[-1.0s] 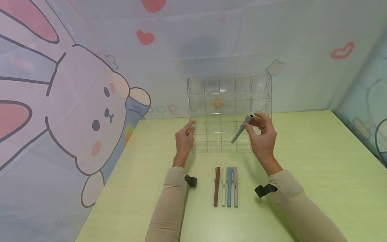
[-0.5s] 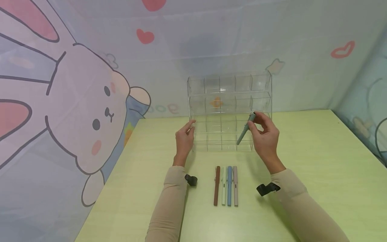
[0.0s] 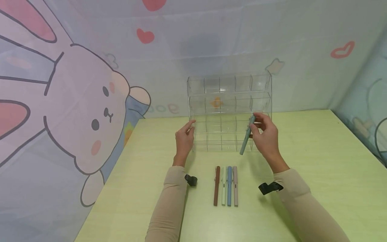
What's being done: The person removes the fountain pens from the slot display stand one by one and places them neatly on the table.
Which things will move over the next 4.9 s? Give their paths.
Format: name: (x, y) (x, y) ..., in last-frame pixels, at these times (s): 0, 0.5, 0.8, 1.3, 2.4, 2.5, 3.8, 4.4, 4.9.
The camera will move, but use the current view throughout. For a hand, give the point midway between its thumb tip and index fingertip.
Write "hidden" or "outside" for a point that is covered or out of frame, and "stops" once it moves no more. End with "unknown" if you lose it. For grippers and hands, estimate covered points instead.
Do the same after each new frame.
gray-green fountain pen: (247, 136) (248, 139) (248, 142) (247, 149) (246, 166) (245, 168) (242, 181) (243, 185) (243, 187)
right hand: (246, 119) (247, 122) (246, 124) (244, 130) (239, 147) (238, 149) (235, 164) (236, 166) (235, 168)

